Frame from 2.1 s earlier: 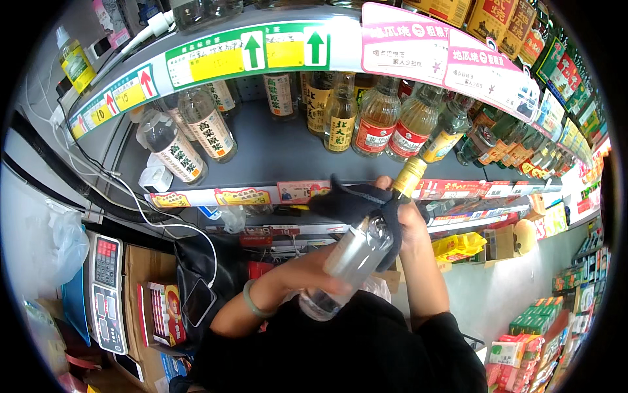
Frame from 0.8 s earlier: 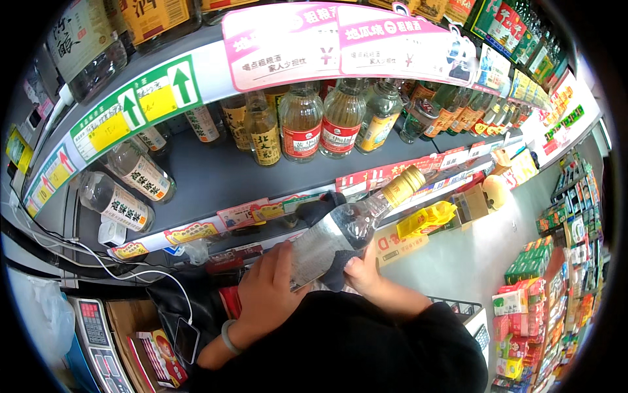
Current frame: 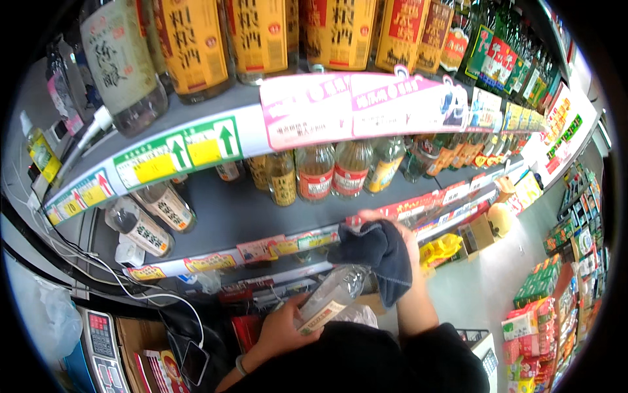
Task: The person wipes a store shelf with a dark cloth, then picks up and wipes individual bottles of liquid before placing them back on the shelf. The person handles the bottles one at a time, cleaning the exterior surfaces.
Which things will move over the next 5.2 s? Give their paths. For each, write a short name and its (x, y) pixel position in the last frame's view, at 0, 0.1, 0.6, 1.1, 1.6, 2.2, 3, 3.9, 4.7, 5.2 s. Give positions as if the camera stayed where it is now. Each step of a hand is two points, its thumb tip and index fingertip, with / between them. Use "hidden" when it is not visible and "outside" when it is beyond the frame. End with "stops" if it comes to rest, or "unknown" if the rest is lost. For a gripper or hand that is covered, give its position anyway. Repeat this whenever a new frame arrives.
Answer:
dark cloth: (381, 253) (375, 249) (332, 273) (330, 274) (322, 293) (321, 300) (356, 276) (367, 272) (354, 271) (357, 269)
slim clear gold-capped bottle: (336, 293) (330, 294) (324, 277) (330, 293) (332, 275) (289, 309) (204, 238) (225, 187) stops
left hand: (320, 331)/(301, 296) (317, 330)/(298, 295) (309, 315)/(288, 284) (301, 326)/(326, 313) (322, 320)/(299, 287) (290, 304)/(283, 304) (199, 245)/(197, 253) (209, 137)/(203, 127) (156, 221)/(124, 224) (168, 221)/(142, 216)
right hand: (386, 223)/(367, 213) (379, 228)/(363, 215) (344, 272)/(341, 242) (364, 273)/(328, 247) (323, 305)/(330, 256) (311, 329)/(307, 285) (389, 255)/(358, 255) (397, 254)/(373, 247) (384, 249)/(355, 249) (383, 251)/(360, 249)

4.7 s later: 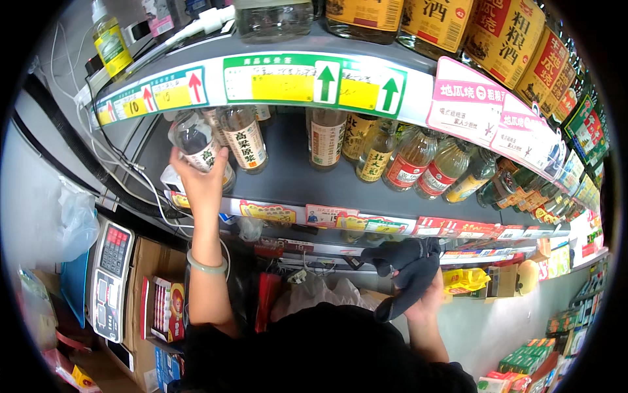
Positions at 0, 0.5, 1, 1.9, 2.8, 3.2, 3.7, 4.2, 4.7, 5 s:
dark cloth: (406, 270) (410, 270) (407, 270) (404, 271) (405, 272) (404, 279) (369, 274) (303, 278) (332, 257) (356, 270)
wide clear bottle with red collar: (200, 150) (217, 151) (269, 153) (345, 159) stops
slim clear gold-capped bottle: (244, 139) (244, 139) (246, 137) (249, 136) (290, 138) stops
slim clear gold-capped bottle: (216, 124) (216, 124) (216, 124) (216, 124) (219, 124) (224, 127) (224, 207) (322, 238) (354, 264) (337, 288)
left hand: (225, 150)/(186, 143) (242, 154)/(212, 140) (299, 164)/(264, 144) (256, 144)/(224, 132) (236, 118)/(194, 117) (236, 116)/(209, 117) (249, 215)/(228, 197) (303, 269)/(280, 243) (344, 304)/(327, 261) (337, 321)/(352, 286)

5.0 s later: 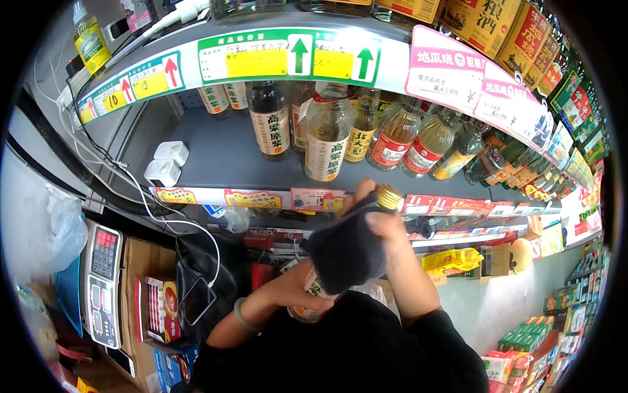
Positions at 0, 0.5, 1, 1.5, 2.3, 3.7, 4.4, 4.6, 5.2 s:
dark cloth: (346, 251) (326, 241) (370, 266) (335, 270) (313, 242) (357, 265) (360, 267) (361, 266) (354, 263)
slim clear gold-capped bottle: (329, 270) (339, 246) (342, 279) (345, 259) (319, 279) (195, 123) (194, 112) hidden hidden
left hand: (332, 306)/(345, 270) (328, 279)/(307, 243) (330, 288)/(315, 252) (315, 305)/(320, 252) (332, 310)/(315, 259) (196, 102)/(179, 105) (183, 90)/(177, 86) (179, 89)/(173, 84) (218, 89)/(211, 80)
right hand: (366, 220)/(362, 208) (315, 273)/(350, 226) (396, 224)/(371, 230) (338, 282)/(336, 223) (345, 276)/(326, 245) (381, 248)/(358, 244) (387, 252)/(366, 248) (387, 253)/(366, 248) (381, 250)/(359, 246)

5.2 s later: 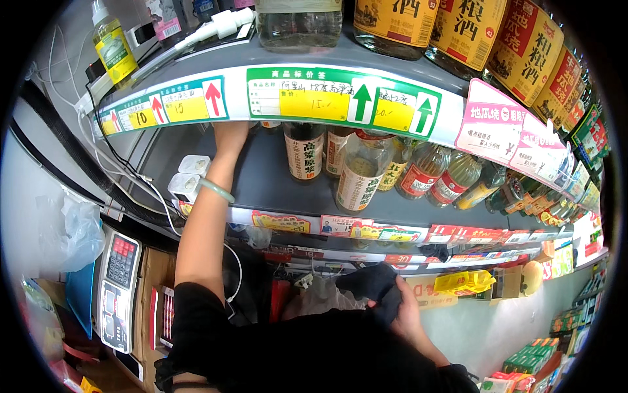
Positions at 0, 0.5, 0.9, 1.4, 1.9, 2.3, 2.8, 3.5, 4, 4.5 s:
dark cloth: (374, 288) (378, 290) (373, 290) (356, 263) (337, 292) (357, 287) (371, 273) (365, 266) (339, 291) (398, 285)
slim clear gold-capped bottle: (245, 126) (244, 131) (232, 158) (279, 262) (296, 293) (305, 294) (326, 299) (336, 290) (294, 256) (226, 164)
left hand: (245, 105)/(238, 95) (244, 115)/(221, 114) (217, 139)/(226, 147) (281, 298)/(285, 258) (291, 309)/(279, 278) (277, 295)/(285, 279) (319, 318)/(305, 287) (335, 317)/(314, 284) (314, 295)/(293, 252) (241, 160)/(229, 152)
right hand: (401, 277)/(380, 271) (405, 279)/(384, 272) (401, 276)/(378, 270) (346, 309)/(333, 291) (328, 276)/(328, 258) (354, 257)/(347, 269) (400, 280)/(387, 264) (349, 281)/(368, 235) (355, 283)/(327, 269) (430, 289)/(389, 281)

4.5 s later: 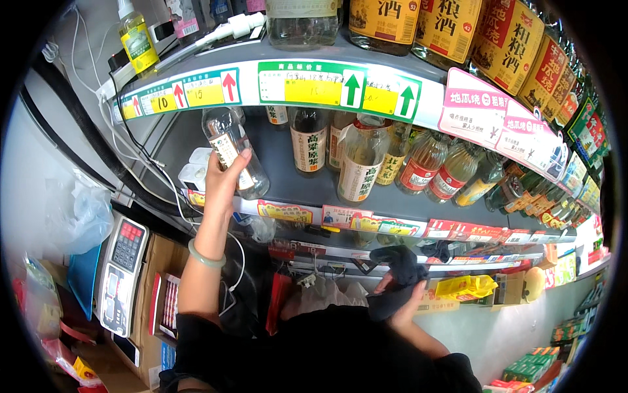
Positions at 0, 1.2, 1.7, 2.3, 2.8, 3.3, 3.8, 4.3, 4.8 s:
dark cloth: (396, 278) (405, 284) (404, 286) (405, 292) (378, 272) (331, 251) (318, 263) (338, 253) (331, 280)
slim clear gold-capped bottle: (234, 152) (249, 121) hidden hidden (228, 114) stops
slim clear gold-capped bottle: (277, 116) (277, 116) (278, 118) (270, 126) (224, 158) (267, 265) (283, 253) (314, 257) (293, 268)
left hand: (248, 152)/(238, 144) (255, 117)/(236, 104) (282, 102)/(272, 90) (272, 116)/(253, 107) (235, 149)/(221, 143) (303, 268)/(258, 238) (319, 274)/(277, 242) (328, 293)/(312, 248) (292, 270)/(306, 255)
right hand: (428, 282)/(387, 274) (434, 282)/(398, 277) (430, 293)/(396, 281) (437, 306)/(413, 275) (417, 275)/(382, 251) (345, 257)/(334, 223) (324, 272)/(312, 255) (330, 300)/(316, 273) (328, 258)/(334, 255)

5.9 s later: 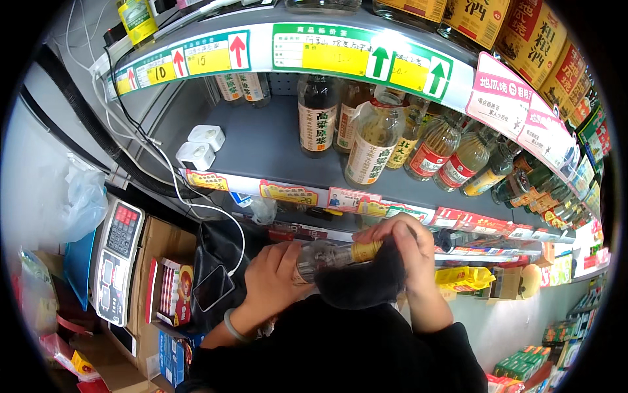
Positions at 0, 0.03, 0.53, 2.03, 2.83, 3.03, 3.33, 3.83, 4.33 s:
dark cloth: (365, 279) (373, 277) (408, 262) (413, 287) (392, 279) (387, 273) (391, 252) (386, 248) (388, 274)
slim clear gold-capped bottle: (317, 118) (317, 118) (317, 118) (317, 118) (279, 132) (263, 167) (293, 222) (342, 258) (334, 270)
slim clear gold-capped bottle: (319, 260) (318, 261) (269, 224) (238, 102) stops
left hand: (314, 279)/(300, 243) (309, 278)/(298, 242) (285, 236)/(280, 211) (242, 86)/(216, 78) (299, 145)/(273, 130) (285, 196)/(260, 170) (309, 270)/(285, 233) (330, 295)/(317, 246) (308, 273)/(331, 254)
right hand: (401, 226)/(379, 232) (395, 224)/(374, 236) (429, 217)/(413, 223) (436, 255)/(426, 255) (412, 252)/(396, 253) (413, 262)/(393, 253) (428, 243)/(410, 225) (340, 291)/(341, 263) (367, 261)/(348, 244)

